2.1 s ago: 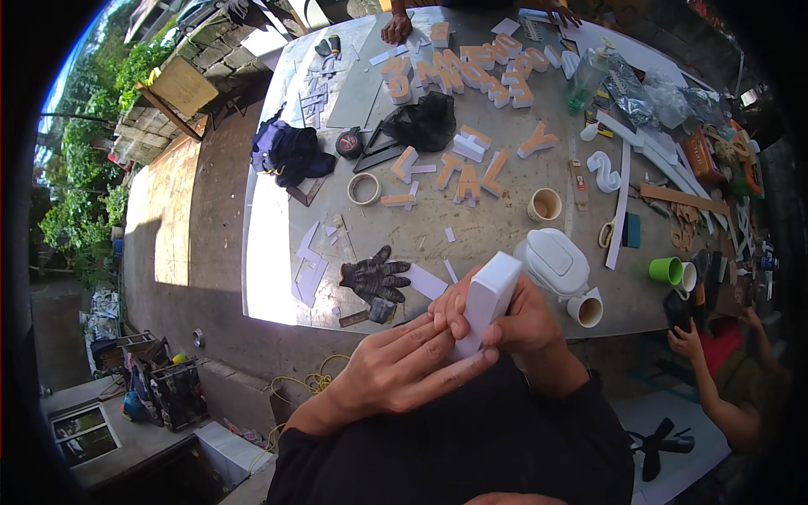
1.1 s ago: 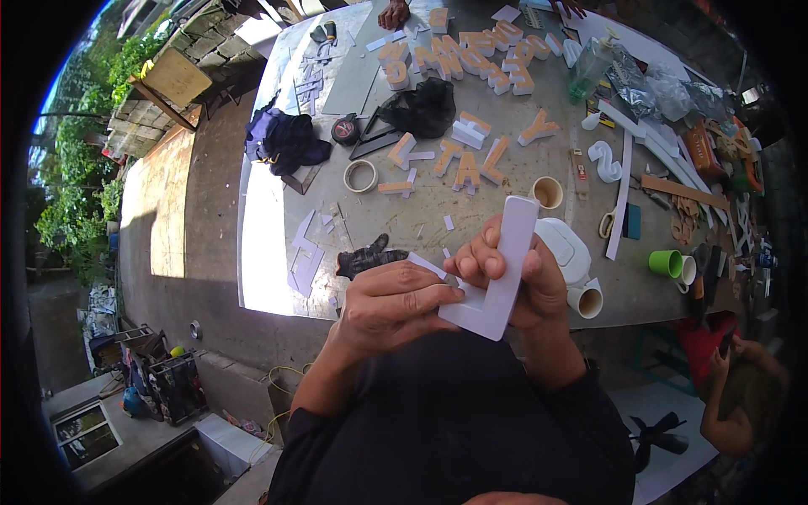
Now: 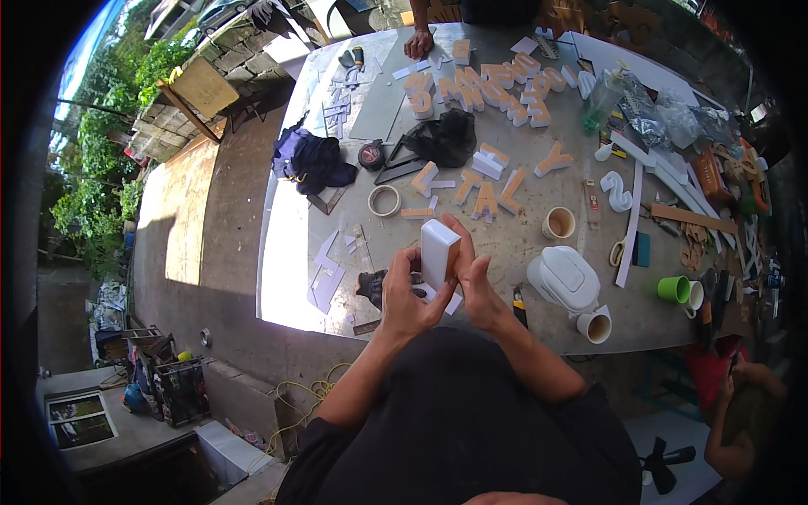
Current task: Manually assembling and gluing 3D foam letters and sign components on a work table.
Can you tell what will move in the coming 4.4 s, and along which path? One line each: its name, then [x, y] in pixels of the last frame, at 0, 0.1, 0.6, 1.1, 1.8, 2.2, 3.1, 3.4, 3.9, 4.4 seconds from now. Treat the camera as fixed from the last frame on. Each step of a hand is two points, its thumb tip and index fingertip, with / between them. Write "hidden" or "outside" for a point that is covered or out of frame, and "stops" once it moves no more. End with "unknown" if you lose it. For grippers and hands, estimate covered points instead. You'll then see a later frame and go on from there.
white and tan 3D letter L: [438, 255] [434, 259] [386, 292] [396, 291] [395, 295] [402, 313] [429, 333] [427, 326] [419, 321] [395, 272]
left hand: [452, 282]/[426, 251] [448, 288]/[425, 257] [346, 322]/[408, 280] [384, 328]/[421, 277] [423, 338]/[381, 263] [435, 351]/[396, 283] [365, 349]/[399, 296] [374, 343]/[379, 287] [364, 355]/[376, 226] [358, 321]/[410, 251]
right hand: [484, 254]/[440, 220] [479, 257]/[443, 219] [443, 354]/[442, 303] [452, 349]/[450, 309] [440, 348]/[463, 273] [453, 346]/[447, 278] [477, 348]/[451, 306] [481, 338]/[451, 308] [465, 334]/[447, 294] [432, 315]/[452, 257]

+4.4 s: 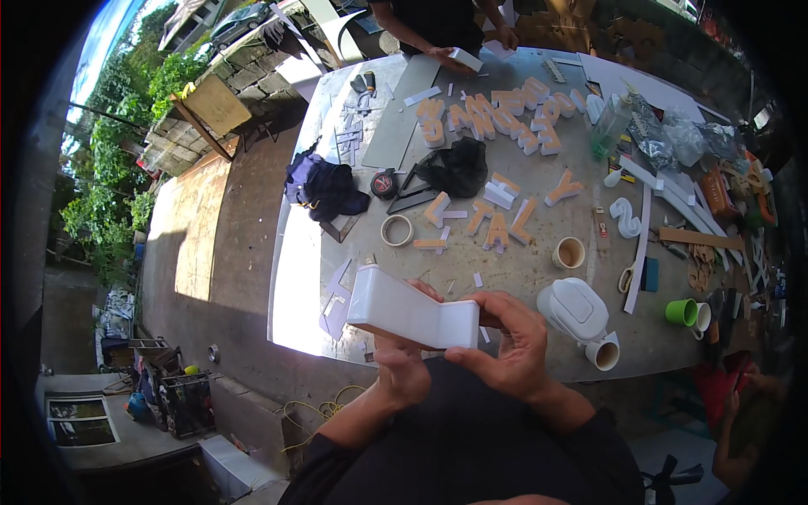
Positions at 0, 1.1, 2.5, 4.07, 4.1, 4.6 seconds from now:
white and tan 3D letter L: [410, 316] [457, 318] [435, 309] [416, 359] [415, 360] [444, 348]
left hand: [376, 365]/[425, 293] [405, 294]/[469, 293] [398, 306]/[427, 283] [447, 382]/[419, 344] [445, 381]/[420, 343] [483, 357]/[446, 330]
right hand: [446, 356]/[465, 300] [484, 365]/[482, 336] [489, 357]/[498, 301] [466, 379]/[466, 332] [466, 379]/[467, 332] [492, 352]/[469, 312]

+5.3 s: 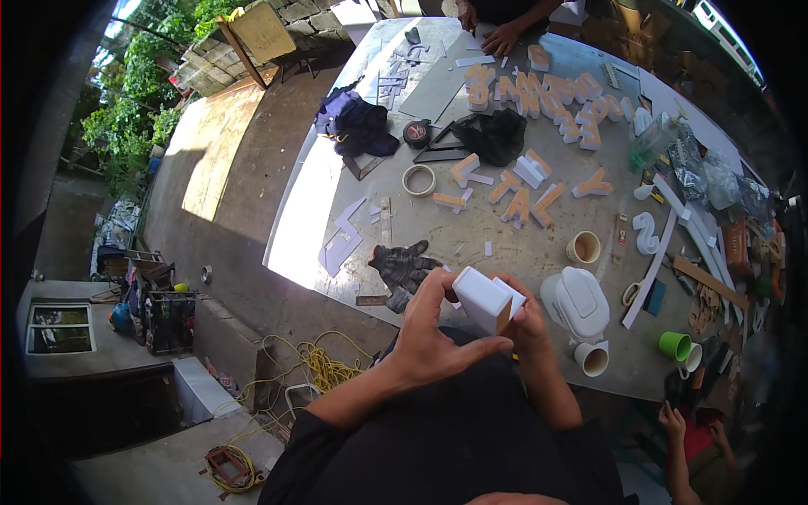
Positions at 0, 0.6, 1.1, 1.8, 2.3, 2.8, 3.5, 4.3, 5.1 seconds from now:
white and tan 3D letter L: [487, 300] [465, 324] [470, 269] [468, 227] [519, 255] [529, 243] [525, 232] stops
left hand: [495, 338]/[467, 277] [437, 321]/[451, 292] [468, 293]/[475, 285] [467, 237]/[469, 245] [506, 262]/[508, 263] [522, 257]/[519, 245] [514, 244]/[508, 237] [480, 254]/[474, 245] [466, 267]/[466, 251]
right hand: [517, 315]/[485, 278] [500, 336]/[463, 295] [485, 302]/[481, 297] [460, 304]/[475, 301] [491, 273]/[493, 247] [496, 224]/[502, 209] [473, 204]/[473, 218] [319, 184]/[307, 208] [156, 214]/[178, 190]

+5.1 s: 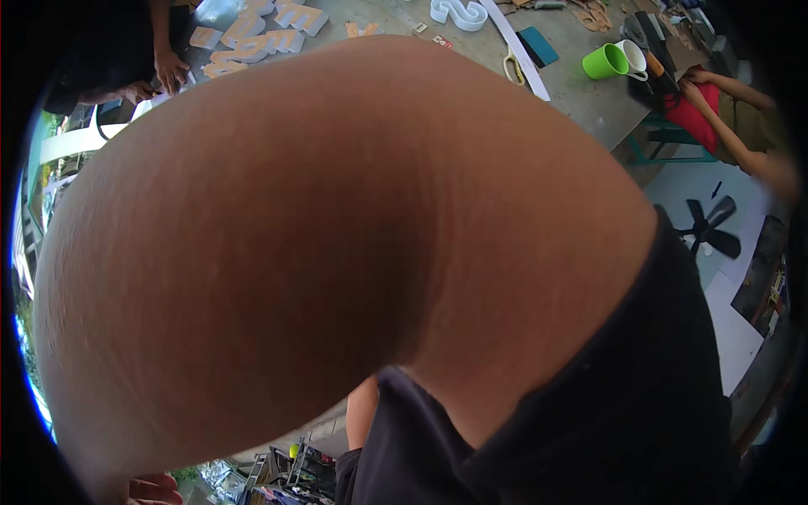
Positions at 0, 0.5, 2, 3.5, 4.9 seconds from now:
white and tan 3D letter I: [290, 224] [290, 224] [295, 220] [342, 239] [356, 213]
left hand: [366, 247]/[349, 238] [364, 269]/[344, 264] [305, 224]/[293, 224] [312, 268]/[313, 262] [390, 294]/[349, 269]
right hand: outside [297, 464]/[292, 440] [370, 262]/[369, 247] [338, 259]/[328, 223] [360, 163]/[324, 186]

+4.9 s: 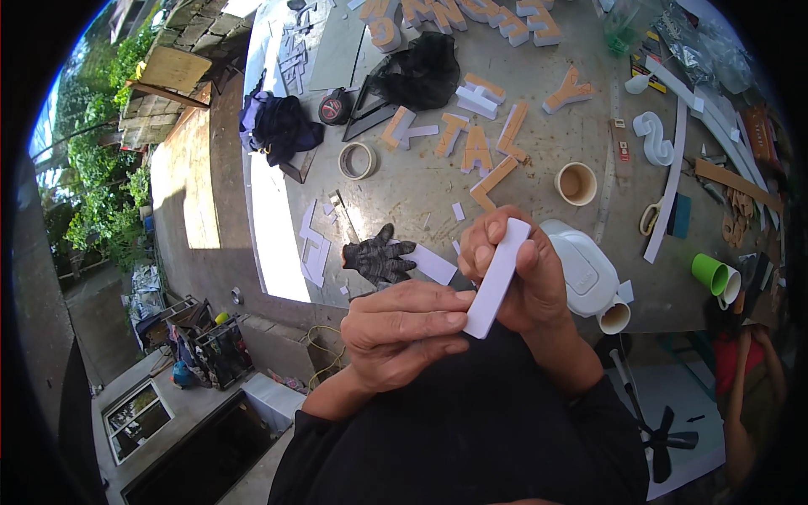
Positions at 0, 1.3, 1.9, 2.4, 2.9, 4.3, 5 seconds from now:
white and tan 3D letter I: [497, 278] [504, 282] [478, 267] [448, 250] hidden [429, 186] [429, 186]
white and tan 3D letter L with dark lines: [398, 128] [398, 128] [398, 128] [398, 128] [395, 120] [391, 197] [310, 356]
left hand: [465, 346]/[463, 317] [497, 363]/[440, 313] [447, 300]/[434, 287] [432, 271]/[427, 264] [402, 137]/[385, 121] [405, 188]/[406, 177] [300, 336]/[344, 336]
right hand: [536, 254]/[490, 231] [560, 254]/[506, 242] [461, 285]/[467, 244] [433, 248]/[438, 236] [431, 177]/[438, 173] [413, 231]/[429, 205] [339, 388]/[291, 319]

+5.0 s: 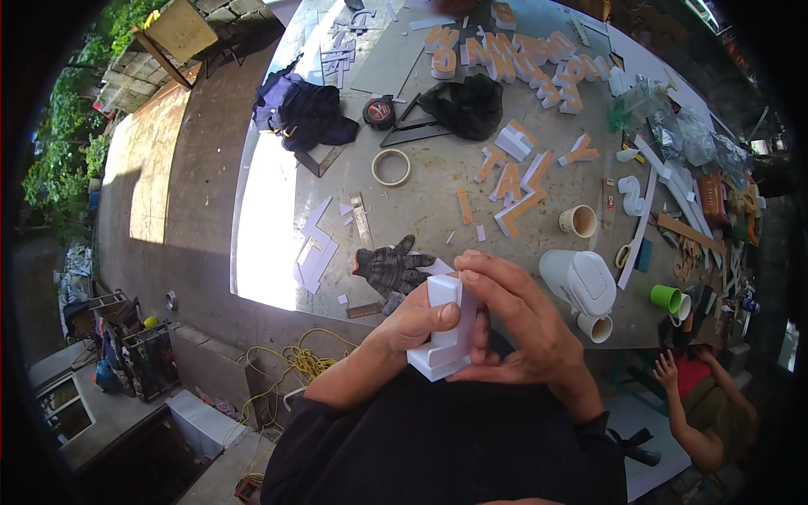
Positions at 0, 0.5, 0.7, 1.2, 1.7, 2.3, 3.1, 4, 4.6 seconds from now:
white and tan 3D letter L with dark lines: [448, 328] [422, 381] [411, 383] [405, 358] [455, 356] [497, 345] [497, 268] [499, 286] [499, 268]
left hand: [442, 303]/[482, 305] [447, 363]/[485, 337] [446, 393]/[487, 340] [439, 372]/[487, 326] [403, 277]/[496, 324] [425, 359]/[497, 284] [456, 227]/[494, 229] [460, 276]/[492, 249] [471, 268]/[491, 234]
right hand: [458, 370]/[465, 273] [440, 407]/[459, 327] [435, 407]/[459, 340] [427, 392]/[460, 315] [457, 394]/[531, 295] [502, 354]/[507, 270] [516, 306]/[519, 286] [511, 340]/[532, 274] [505, 291]/[563, 260]

